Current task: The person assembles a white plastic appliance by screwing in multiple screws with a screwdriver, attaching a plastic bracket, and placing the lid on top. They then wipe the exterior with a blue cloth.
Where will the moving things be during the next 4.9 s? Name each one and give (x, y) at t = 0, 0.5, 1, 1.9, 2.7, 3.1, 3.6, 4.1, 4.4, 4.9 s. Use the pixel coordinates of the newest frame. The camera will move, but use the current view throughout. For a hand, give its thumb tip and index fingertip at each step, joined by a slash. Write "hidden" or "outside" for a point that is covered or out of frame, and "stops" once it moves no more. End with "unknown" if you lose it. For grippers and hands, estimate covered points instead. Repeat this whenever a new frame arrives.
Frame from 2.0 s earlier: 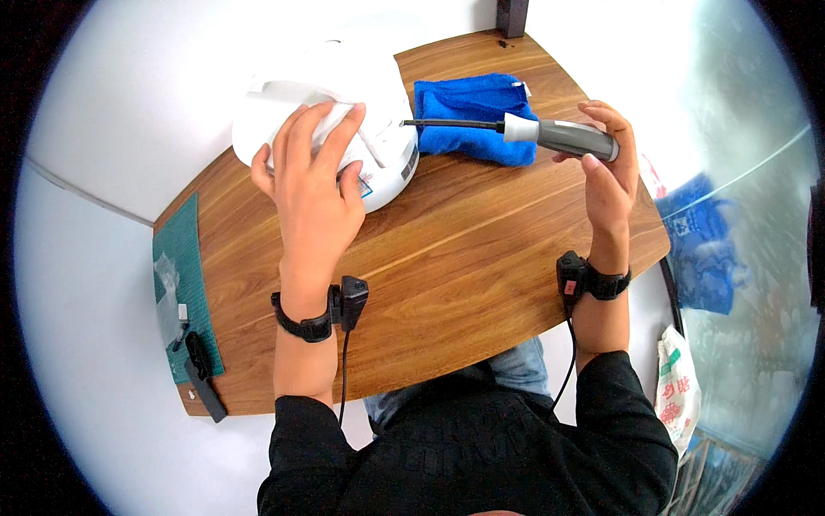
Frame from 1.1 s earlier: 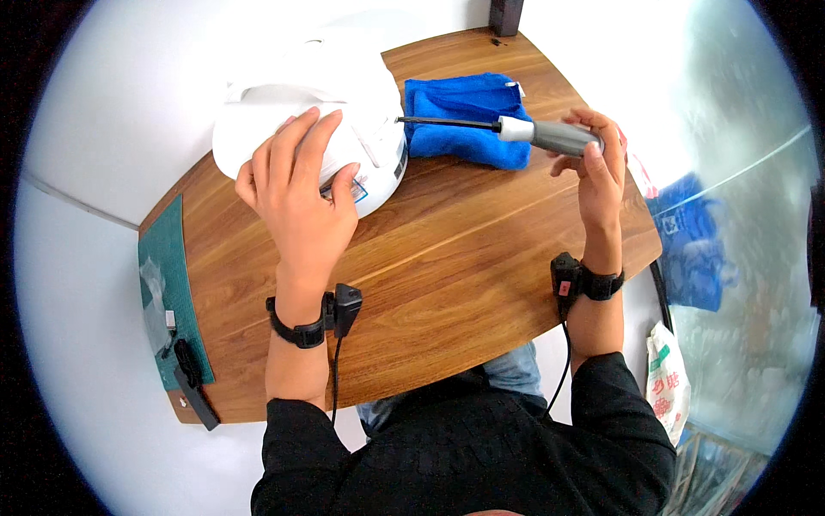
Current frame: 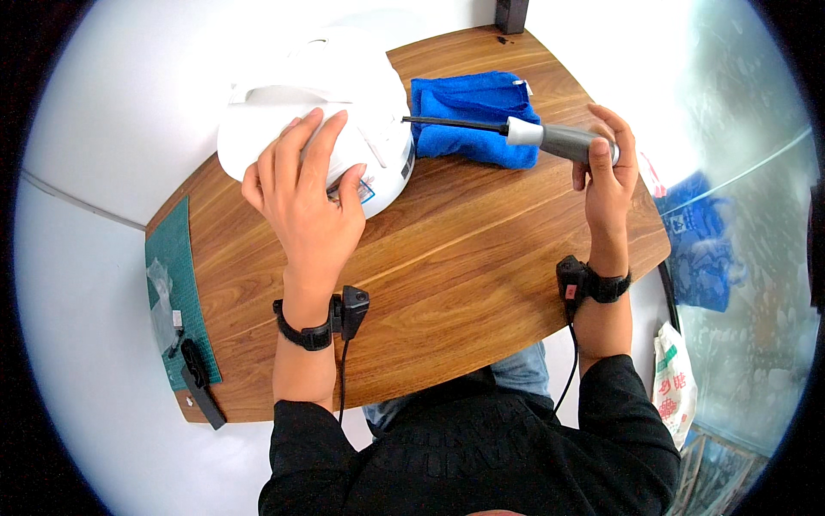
gray-handled screwdriver: (528, 133) (526, 130) (530, 127) (530, 131) (528, 131) (527, 130) (528, 134) (528, 131) (526, 131) (511, 153)
right hand: (585, 139)/(590, 106) (587, 131)/(594, 95) (595, 137)/(608, 96) (589, 142)/(614, 97) (606, 138)/(601, 93) (573, 143)/(592, 106) (579, 141)/(599, 96) (584, 135)/(593, 101) (586, 136)/(581, 112) (548, 170)/(547, 146)

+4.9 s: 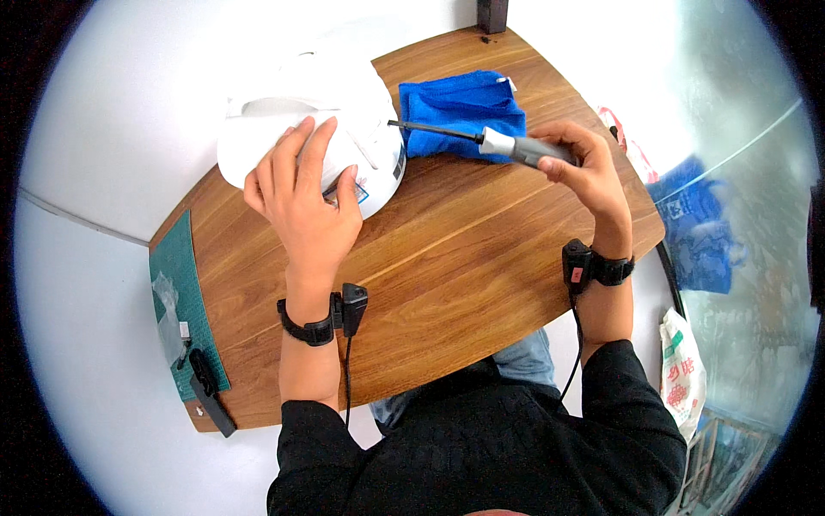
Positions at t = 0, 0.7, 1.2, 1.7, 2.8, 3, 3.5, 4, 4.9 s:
white rice cooker: (318, 129) (314, 141) (302, 160) (311, 150) (290, 174) (292, 170) (285, 169) (287, 168) (291, 166)
gray-handled screwdriver: (498, 143) (558, 160) (557, 161) (539, 183) stops
blue cloth: (462, 116) (462, 116) (462, 116) (462, 116) (440, 92) (372, 88) (341, 113) (352, 109) (365, 74)
left hand: (347, 172)/(335, 124) (297, 189)/(295, 161) (338, 203)/(314, 169) (342, 193)/(326, 159) (330, 230)/(258, 143) (356, 212)/(267, 128) (353, 205)/(276, 133) (346, 204)/(280, 135) (346, 203)/(279, 137)
right hand: (537, 159)/(534, 136) (578, 185)/(577, 173) (560, 176)/(576, 183) (534, 164)/(549, 135) (438, 74)/(435, 26) (369, 98)/(344, 54) (345, 169)/(313, 137) (338, 137)/(307, 126) (320, 91)/(313, 63)

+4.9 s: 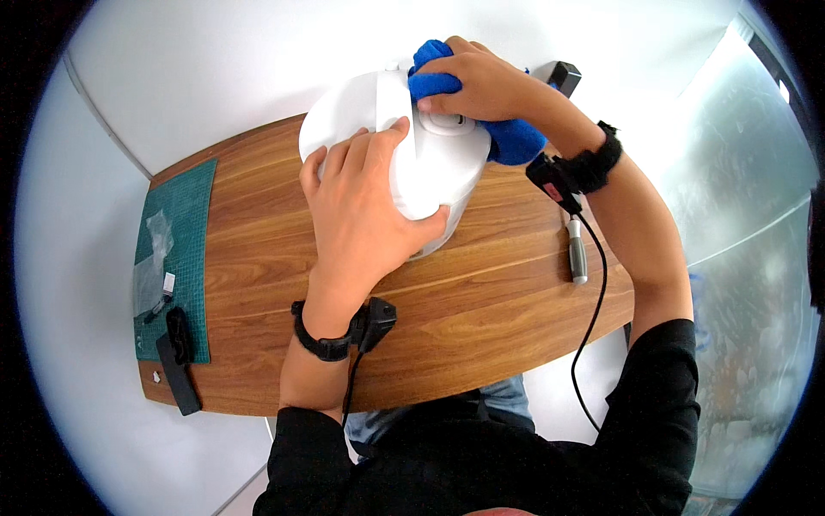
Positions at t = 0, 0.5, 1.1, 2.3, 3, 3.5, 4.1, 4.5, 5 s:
blue cloth: (474, 103) (473, 102) (485, 116) (514, 132) (485, 125) (490, 115) (466, 150) (479, 141) (477, 102)
right hand: (425, 100)/(424, 71) (418, 81)/(409, 58) (433, 130)/(420, 103) (473, 109)/(468, 82) (439, 144)/(422, 119) (424, 95)/(419, 67) (457, 190)/(439, 152) (439, 135)/(421, 107) (430, 72)/(424, 52)

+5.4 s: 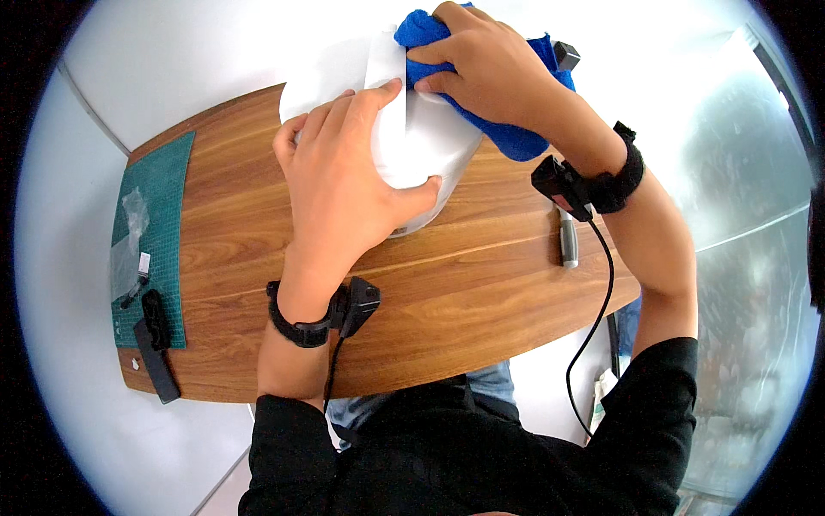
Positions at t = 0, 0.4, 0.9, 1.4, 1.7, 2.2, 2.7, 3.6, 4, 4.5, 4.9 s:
white rice cooker: (384, 126) (383, 128) (379, 130) (381, 121) (384, 122) (381, 126) (374, 143) (368, 155) (361, 157) (360, 152) (374, 153)
blue cloth: (480, 88) (480, 102) (488, 107) (477, 105) (497, 102) (483, 71) (504, 133) (517, 121) (493, 130) (483, 144) (448, 101)
left hand: (423, 177)/(398, 91) (422, 177)/(396, 89) (415, 182)/(396, 86) (427, 181)/(397, 86) (426, 184)/(398, 90) (420, 181)/(397, 92) (312, 201)/(326, 115) (402, 213)/(405, 164) (336, 223)/(342, 147) (407, 222)/(357, 133) (384, 223)/(378, 147)
right hand: (420, 80)/(410, 55) (445, 138)/(424, 107) (479, 133)/(457, 107) (466, 151)/(450, 110) (459, 97)/(449, 64) (418, 45)/(414, 24) (454, 118)/(451, 84) (486, 105)/(477, 76) (457, 120)/(445, 86) (469, 181)/(455, 142) (437, 137)/(411, 98)

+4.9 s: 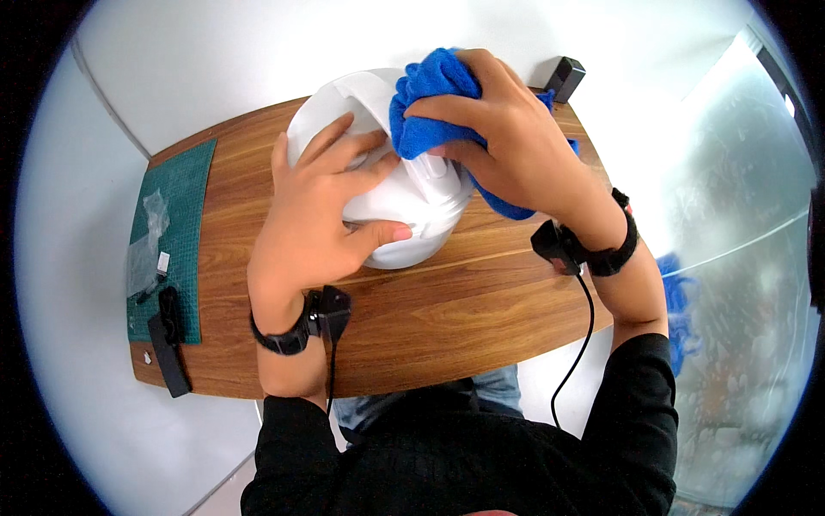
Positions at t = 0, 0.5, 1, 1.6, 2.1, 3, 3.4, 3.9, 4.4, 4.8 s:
blue cloth: (451, 119) (444, 115) (410, 86) (430, 113) (461, 132) (460, 117) (459, 114) (462, 130) (455, 98) (471, 128)
left hand: (395, 228)/(390, 160) (415, 234)/(390, 178) (423, 246)/(393, 177) (397, 242)/(372, 175) (418, 246)/(361, 111) (420, 234)/(368, 116) (416, 229)/(364, 116) (425, 229)/(374, 118) (418, 228)/(367, 117) (414, 227)/(370, 116)
right hand: (443, 150)/(418, 116) (409, 124)/(392, 102) (330, 76)/(333, 62) (389, 127)/(376, 103) (438, 190)/(434, 156) (404, 122)/(395, 104) (393, 107)/(389, 83) (446, 150)/(424, 127) (408, 82)/(388, 67) (453, 154)/(444, 124)

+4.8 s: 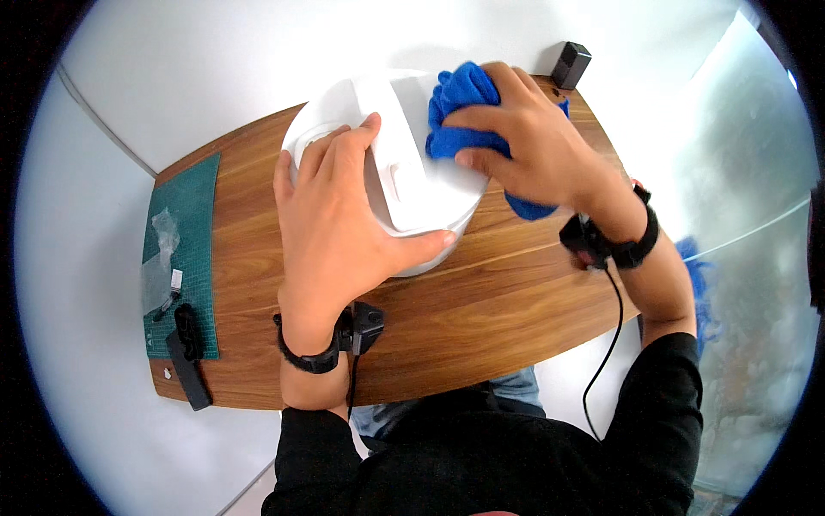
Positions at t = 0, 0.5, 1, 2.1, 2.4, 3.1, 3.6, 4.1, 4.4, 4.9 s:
white rice cooker: (389, 168) (387, 162) (388, 156) (391, 161) (395, 159) (403, 150) stops
blue cloth: (480, 126) (483, 134) (468, 93) (471, 169) (496, 145) (499, 138) (472, 148) (488, 132) (459, 149) (497, 148)
left hand: (426, 234)/(371, 122) (413, 238)/(372, 123) (415, 238)/(375, 122) (414, 247)/(364, 120) (402, 250)/(367, 113) (391, 228)/(402, 133) (399, 216)/(413, 148) (385, 195)/(401, 134) (387, 200)/(403, 140) (408, 199)/(419, 138)
right hand: (463, 155)/(451, 124) (463, 159)/(451, 129) (399, 85)/(385, 68) (445, 229)/(440, 188) (473, 146)/(476, 107) (475, 174)/(476, 131) (460, 196)/(436, 171) (481, 179)/(460, 155) (452, 215)/(426, 191) (478, 212)/(473, 180)

